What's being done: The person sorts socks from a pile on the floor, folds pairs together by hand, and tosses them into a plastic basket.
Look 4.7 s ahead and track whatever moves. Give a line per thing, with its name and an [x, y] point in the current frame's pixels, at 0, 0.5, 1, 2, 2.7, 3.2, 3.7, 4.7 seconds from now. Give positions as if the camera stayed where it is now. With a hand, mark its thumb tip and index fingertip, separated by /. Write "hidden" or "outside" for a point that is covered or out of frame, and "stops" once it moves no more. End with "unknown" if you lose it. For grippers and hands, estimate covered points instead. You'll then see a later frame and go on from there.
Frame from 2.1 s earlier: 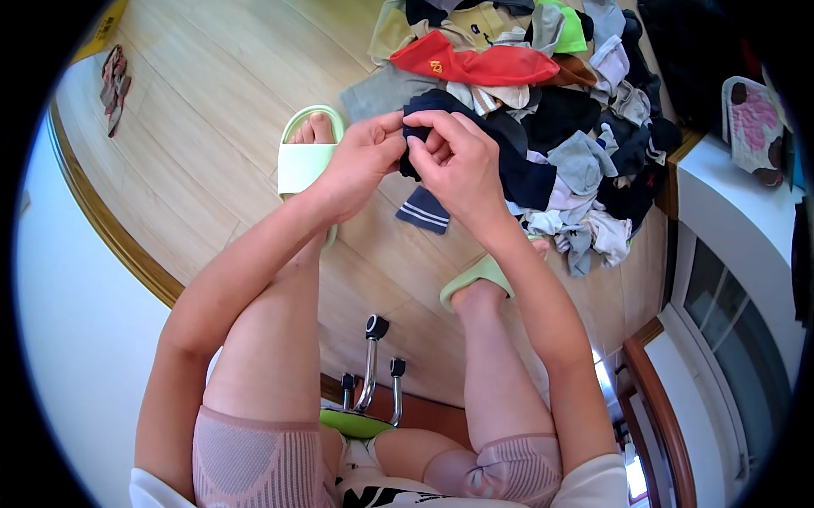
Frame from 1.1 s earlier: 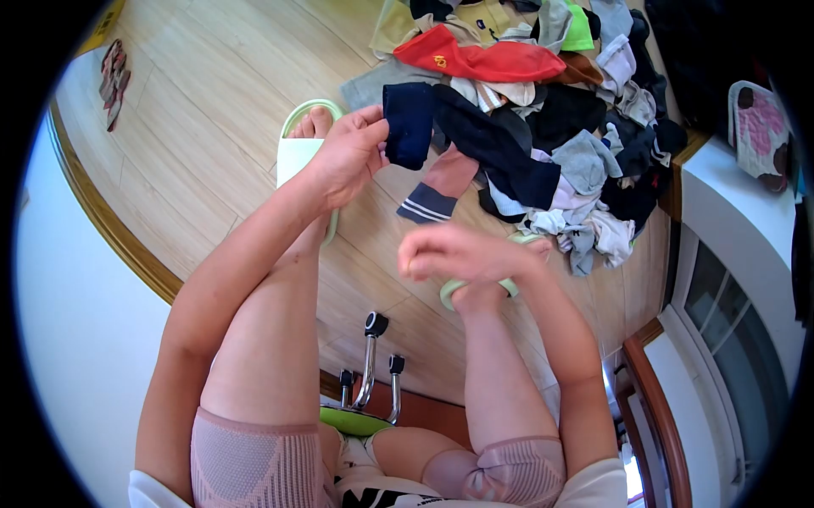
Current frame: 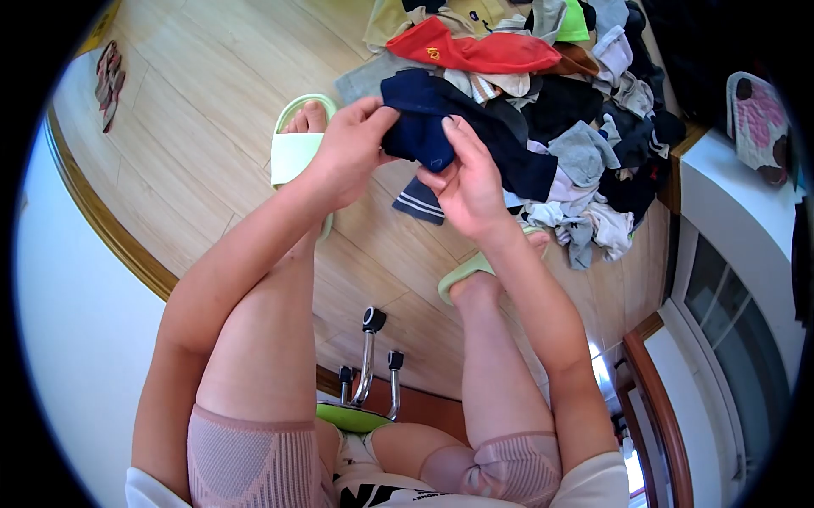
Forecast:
navy blue sock pair: [416, 121] [421, 130] [411, 171] [445, 141] [404, 93] [409, 99] [412, 113] outside
left hand: [397, 109]/[411, 110] [406, 110]/[424, 129] [429, 133]/[419, 165] [423, 119]/[428, 96] [423, 96]/[417, 84] [407, 99]/[410, 56] [390, 98]/[379, 80] [444, 133]/[467, 94]
right hand: [452, 118]/[443, 127] [464, 91]/[448, 97] [425, 146]/[421, 143] [455, 156]/[455, 170] [414, 116]/[415, 130] [446, 90]/[459, 47] [430, 117]/[451, 95] [501, 156]/[505, 144]

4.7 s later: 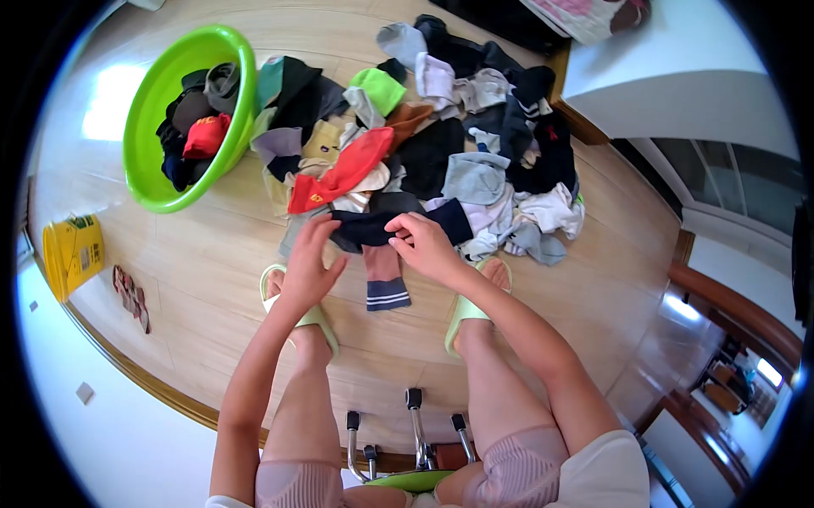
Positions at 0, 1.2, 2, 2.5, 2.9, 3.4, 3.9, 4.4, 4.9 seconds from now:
grey sock with letter R: [477, 177] [477, 177] [474, 176] [448, 233] [447, 228] [438, 218] [361, 174] stops
grey sock with letter R: [535, 243] [535, 243] [535, 243] [535, 243] [535, 243] [535, 243] [535, 243] [528, 241] [454, 228]
left hand: [343, 254]/[337, 221] [387, 251]/[382, 217] [388, 251]/[383, 216] [391, 246]/[377, 217] [389, 244]/[374, 218] [408, 242]/[405, 238] [346, 225]/[347, 193] [389, 242]/[384, 194] [460, 273]/[448, 241]
right hand: [394, 239]/[391, 229] [545, 210]/[564, 196] [481, 201]/[493, 184] [450, 236]/[454, 220] [487, 241]/[482, 201] [489, 205]/[489, 200] [473, 220]/[481, 201] [538, 228]/[543, 231] [486, 207]/[474, 223]

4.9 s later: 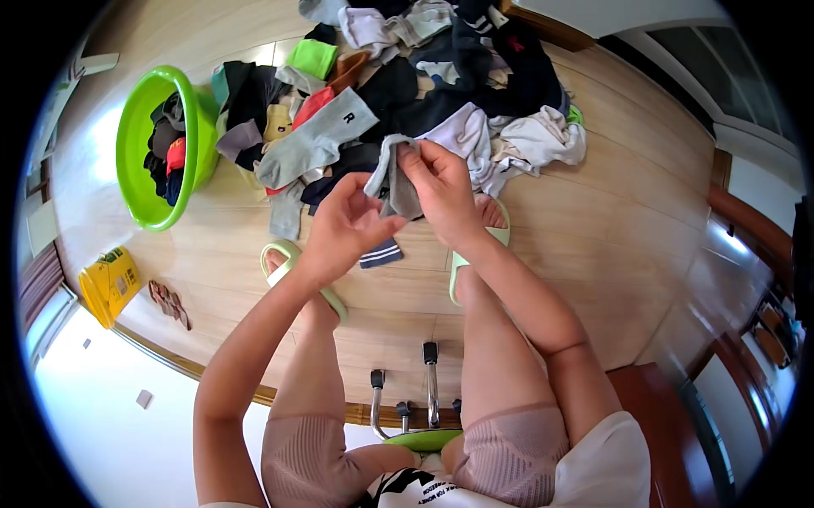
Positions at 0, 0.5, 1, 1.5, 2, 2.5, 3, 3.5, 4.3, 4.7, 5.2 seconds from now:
grey sock with letter R: [315, 140] [315, 140] [315, 140] [315, 140] [315, 140] [315, 140] [315, 140] [319, 145] [311, 166] [337, 192] [329, 205]
grey sock with letter R: [396, 175] [347, 199] [327, 228] [360, 211] [362, 211] [350, 211] [297, 147] [306, 144] [283, 175] [311, 197] [298, 211]
left hand: [397, 224]/[384, 192] [303, 194]/[313, 197] [331, 230]/[332, 222] [348, 259]/[344, 245] [328, 231]/[326, 230] [320, 236]/[318, 235] [258, 169]/[261, 167] [258, 169]/[259, 172] [266, 213]/[278, 202] [317, 207]/[322, 202] [303, 198]/[323, 193]
right hand: [401, 146]/[396, 167] [407, 158]/[418, 182] [354, 207]/[367, 214] [406, 198]/[420, 166] [419, 169]/[428, 171] [395, 186]/[406, 170] [344, 113]/[354, 100] [356, 113]/[350, 95] [300, 211]/[281, 198] [326, 254]/[305, 247] [318, 256]/[299, 240]

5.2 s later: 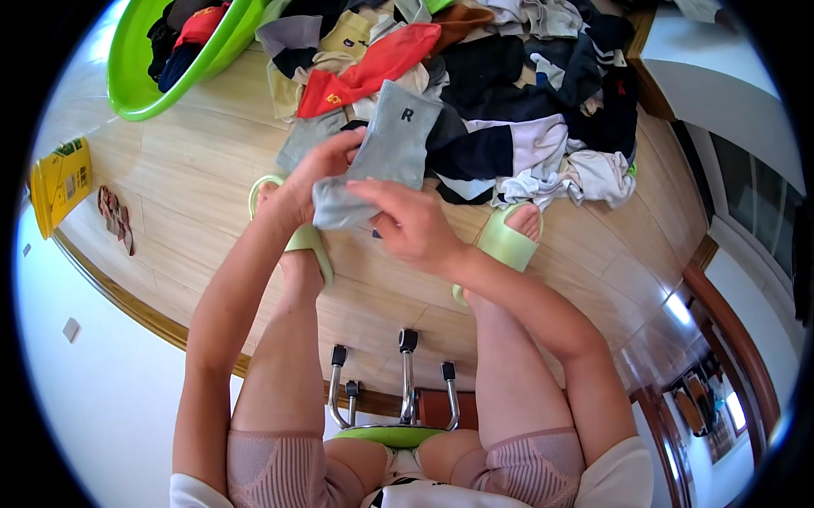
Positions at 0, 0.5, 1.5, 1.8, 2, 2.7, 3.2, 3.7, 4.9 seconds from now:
grey sock with letter R: [385, 155] [398, 151] [383, 176] [370, 185] [371, 187] [388, 178] [389, 184] [389, 168] [376, 167]
grey sock with letter R: [385, 152] [398, 151] [383, 175] [371, 185] [371, 187] [389, 178] [390, 183] [390, 167] [378, 166]
left hand: [365, 135]/[386, 138] [394, 159]/[399, 145] [366, 174]/[380, 171] [355, 151]/[373, 167] [361, 145]/[376, 167] [372, 171]/[381, 161] [366, 165]/[383, 154] [354, 149]/[366, 142] [343, 133]/[346, 137]
right hand: [367, 217]/[353, 188] [438, 105]/[425, 107] [412, 154]/[399, 122] [400, 190]/[384, 153] [395, 192]/[380, 154] [397, 177]/[400, 156] [406, 175]/[411, 157] [389, 179]/[393, 164] [402, 154]/[384, 149]

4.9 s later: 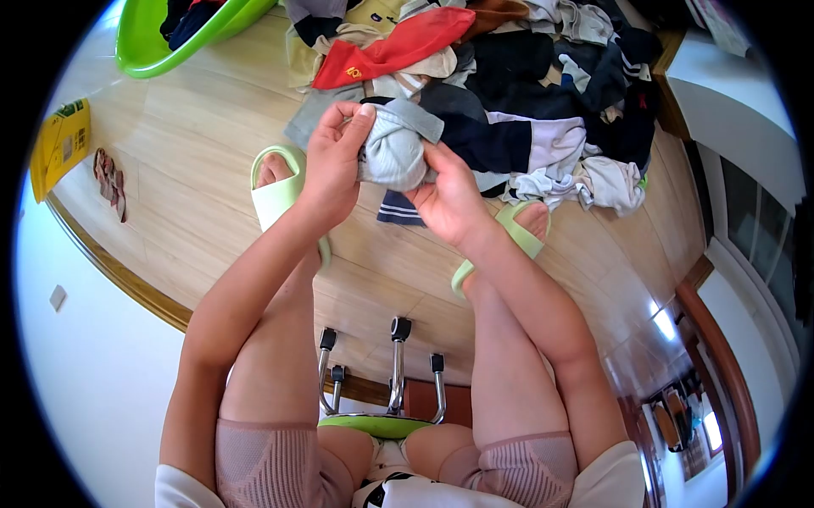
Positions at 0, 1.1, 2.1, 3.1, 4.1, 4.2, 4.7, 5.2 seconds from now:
grey sock with letter R: [396, 146] [347, 137] [254, 60] outside stops
grey sock with letter R: [396, 146] [347, 137] [254, 60] outside stops
pale lavender sock: [553, 141] [553, 141] [553, 141] [553, 141] [553, 141] [553, 141] [571, 137] [469, 103]
left hand: [365, 106]/[367, 111] [327, 110]/[349, 111] [172, 64]/[191, 54] [374, 128]/[386, 62] [371, 130]/[388, 67] [371, 132]/[388, 69] [379, 113]/[398, 87] [462, 120]/[468, 64]
right hand: [424, 136]/[404, 128] [374, 169]/[389, 152] [420, 136]/[428, 72] [433, 124]/[439, 62] [433, 126]/[438, 104] [447, 139]/[445, 123] [522, 122]/[521, 112] [465, 99]/[482, 94]

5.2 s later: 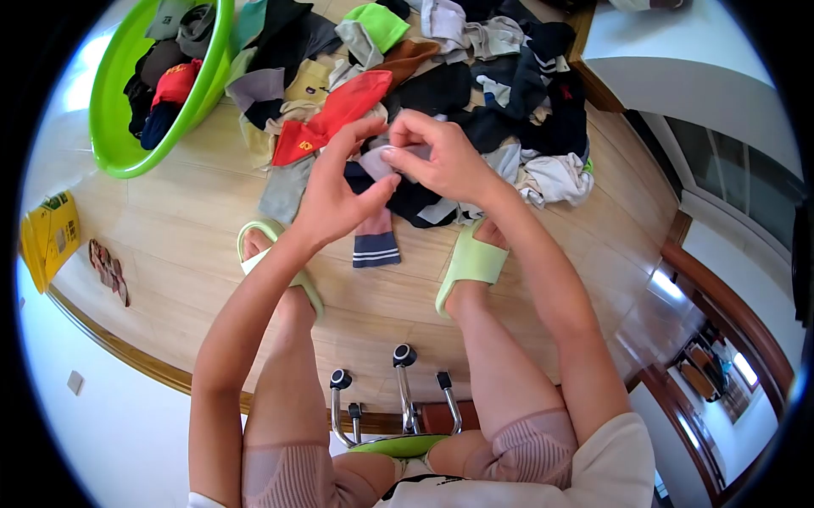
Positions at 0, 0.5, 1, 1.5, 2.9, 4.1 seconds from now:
pale lavender sock: [392, 160] [331, 164] [339, 143] stops
pale lavender sock: [444, 23] [444, 23] [444, 23] [442, 17] [353, 100] [357, 220]
left hand: [389, 176]/[383, 127] [275, 154]/[277, 145] [257, 150]/[254, 138] [304, 138]/[309, 128] [319, 138]/[311, 118] [311, 247]/[311, 231]
right hand: [389, 156]/[402, 148] [388, 161]/[390, 148] [405, 111]/[408, 105] [440, 54]/[435, 40] [340, 138]/[335, 126] [413, 220]/[402, 186]

